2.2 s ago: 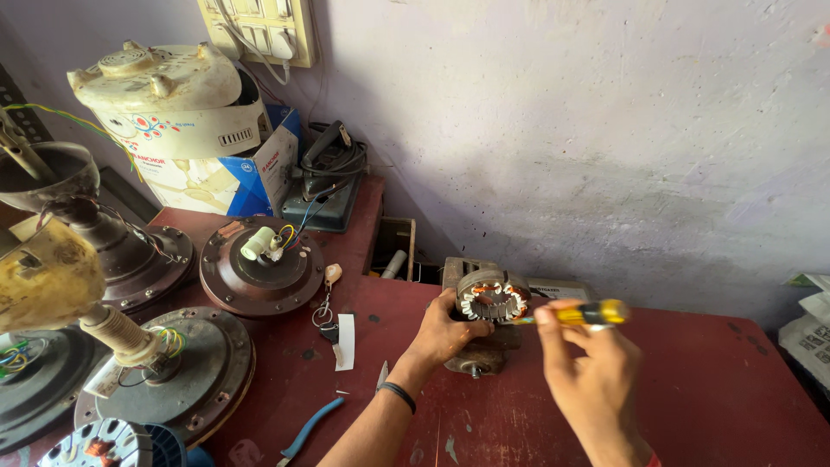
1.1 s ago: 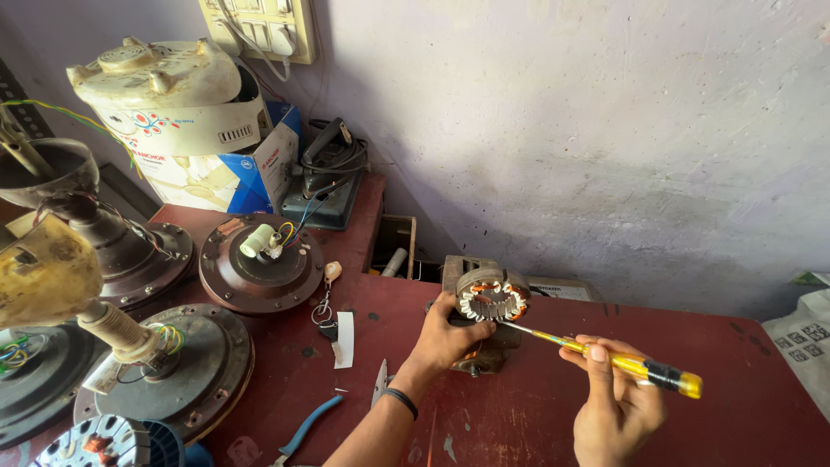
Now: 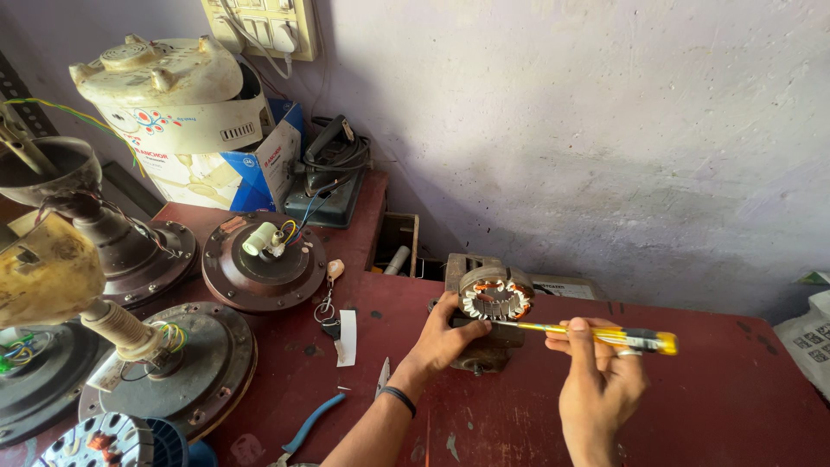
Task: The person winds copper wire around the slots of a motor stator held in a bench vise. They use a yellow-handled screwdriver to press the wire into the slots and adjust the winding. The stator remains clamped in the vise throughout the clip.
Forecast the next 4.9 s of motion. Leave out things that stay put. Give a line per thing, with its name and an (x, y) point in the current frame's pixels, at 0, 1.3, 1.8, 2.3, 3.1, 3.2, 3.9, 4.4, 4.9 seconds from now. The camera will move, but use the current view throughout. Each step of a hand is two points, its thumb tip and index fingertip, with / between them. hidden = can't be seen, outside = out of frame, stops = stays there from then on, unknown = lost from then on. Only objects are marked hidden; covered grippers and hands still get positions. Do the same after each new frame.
yellow-handled screwdriver: (594, 333) (546, 211) (527, 203) (544, 246) (604, 416) (600, 421) (606, 416) stops
right hand: (581, 322)/(578, 318) (539, 210)/(541, 221) (518, 207)/(523, 218) (531, 240)/(531, 249) (597, 388)/(606, 414) (586, 393)/(607, 420) (506, 332)/(528, 281) (504, 322)/(514, 282) (505, 321)/(513, 289)

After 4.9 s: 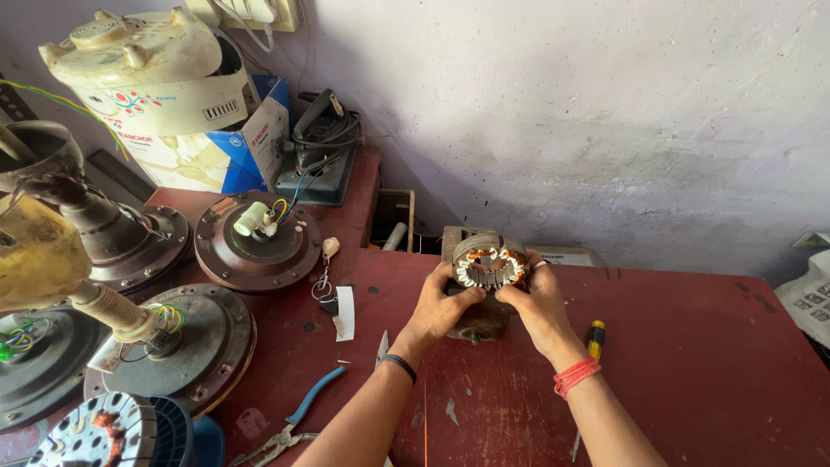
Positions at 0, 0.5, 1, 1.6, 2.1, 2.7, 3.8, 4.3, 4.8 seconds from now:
thin copper wire: (425, 415) (425, 415) (425, 415) (425, 415) (422, 400) (430, 391) (462, 374) (456, 366) (455, 352)
left hand: (482, 292)/(478, 282) (479, 288)/(479, 274) (477, 290)/(478, 277) (476, 291)/(479, 279) (476, 295)/(480, 279) (479, 295)/(482, 275) (479, 290)/(477, 278) (462, 278)/(480, 273) (474, 274)/(480, 278)
right hand: (499, 289)/(507, 258) (498, 290)/(502, 261) (497, 288)/(502, 263) (505, 299)/(526, 270) (475, 315)/(486, 293) (494, 315)/(497, 314) (490, 291)/(493, 274) (477, 304)/(492, 268) (454, 307)/(466, 301)

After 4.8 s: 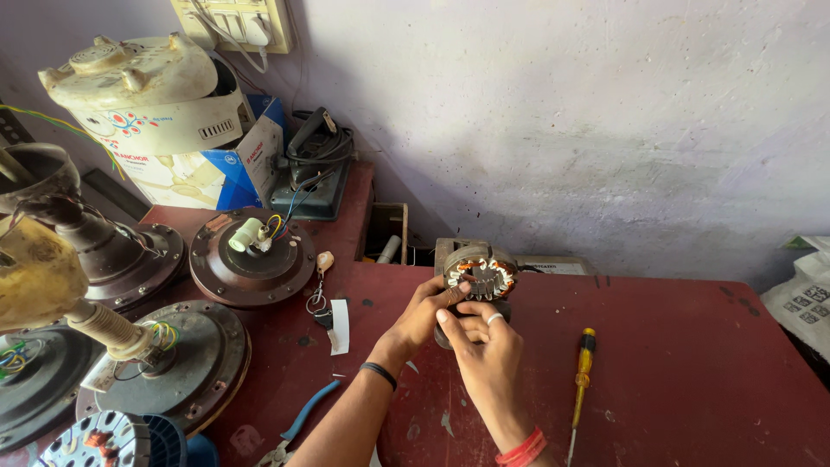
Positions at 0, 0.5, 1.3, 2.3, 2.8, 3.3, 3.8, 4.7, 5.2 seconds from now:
thin copper wire: (449, 363) (429, 381) (468, 378) (470, 364) (470, 356) (469, 364) (465, 366) (451, 382) (451, 382)
left hand: (465, 284)/(472, 289) (451, 291)/(465, 295) (469, 290)/(471, 291) (472, 299)/(476, 281) (477, 297)/(471, 283) (476, 308)/(466, 281) (465, 303)/(467, 279) (470, 271)/(470, 275) (470, 276)/(471, 276)
right hand: (447, 318)/(459, 311) (445, 314)/(453, 309) (475, 301)/(477, 304) (475, 312)/(477, 306) (477, 314)/(481, 309) (486, 298)/(490, 303) (486, 297)/(488, 301) (485, 301)/(502, 278) (484, 302)/(491, 286)

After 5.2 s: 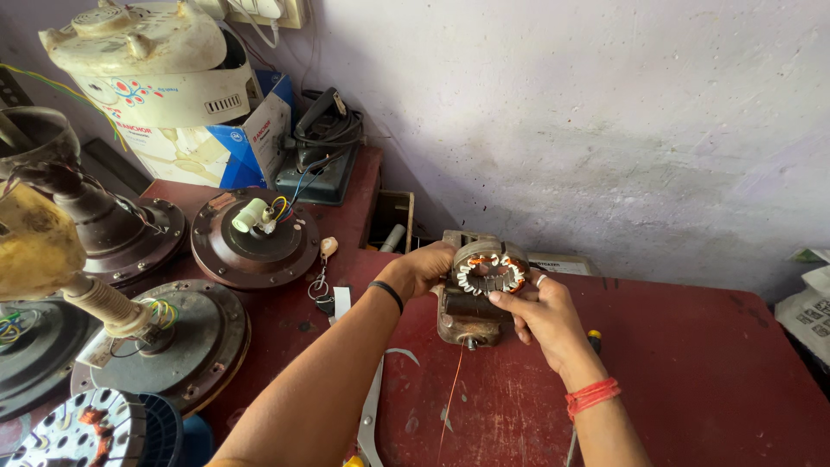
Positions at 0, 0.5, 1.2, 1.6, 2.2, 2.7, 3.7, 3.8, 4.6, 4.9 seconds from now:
thin copper wire: (455, 376) (462, 378) (457, 373) (457, 372) (465, 368) (465, 368) (467, 345) (467, 351) (469, 357) (465, 368)
left hand: (478, 269)/(478, 270) (476, 266)/(481, 267) (481, 264)/(483, 265) (483, 265)/(483, 265) (450, 276)/(464, 253) (484, 299)/(479, 267) (485, 301)/(483, 273) stops
right hand: (493, 296)/(500, 281) (491, 299)/(499, 288) (488, 301)/(501, 294) (492, 301)/(502, 287) (492, 302)/(498, 288) (495, 299)/(499, 286) (467, 344)/(465, 344) (467, 352)/(465, 352) (473, 358)/(476, 359) (506, 300)/(529, 272)

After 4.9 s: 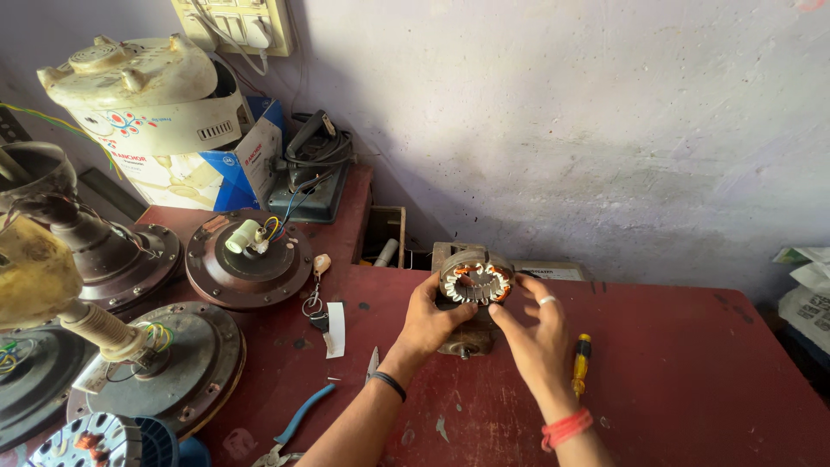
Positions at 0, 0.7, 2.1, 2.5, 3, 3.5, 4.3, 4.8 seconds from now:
thin copper wire: (458, 376) (458, 376) (458, 357) (467, 363) (463, 377) stops
left hand: (475, 309)/(470, 285) (471, 310)/(471, 279) (446, 366)/(450, 363) (451, 380)/(457, 376) (469, 297)/(460, 271) (472, 301)/(463, 273) (463, 310)/(458, 282) (459, 314)/(455, 282)
right hand: (495, 308)/(517, 279) (486, 307)/(495, 272) (476, 308)/(486, 280) (477, 307)/(487, 277) (474, 302)/(484, 268) (488, 301)/(495, 270) (483, 306)/(487, 285) (478, 315)/(488, 286)

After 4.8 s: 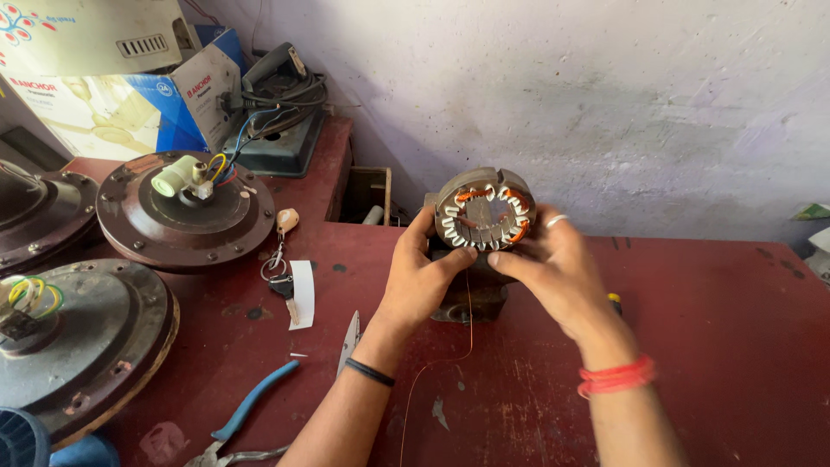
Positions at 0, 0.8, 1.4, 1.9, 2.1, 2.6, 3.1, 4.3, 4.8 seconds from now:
thin copper wire: (464, 355) (488, 360) (477, 318) (519, 345) (491, 338) (477, 337) (469, 336) stops
left hand: (473, 253)/(466, 212) (474, 260)/(470, 227) (474, 257)/(472, 226) (479, 261)/(473, 224) (484, 266)/(474, 224) (482, 261)/(479, 224) (480, 253)/(473, 226) (452, 267)/(463, 224) (449, 271)/(468, 232)
right hand: (500, 252)/(512, 214) (501, 381)/(504, 374) (481, 311)/(470, 284) (516, 286)/(507, 276) (507, 266)/(493, 235) (495, 267)/(482, 211) (491, 273)/(495, 248) (472, 258)/(475, 224) (473, 285)/(482, 224)

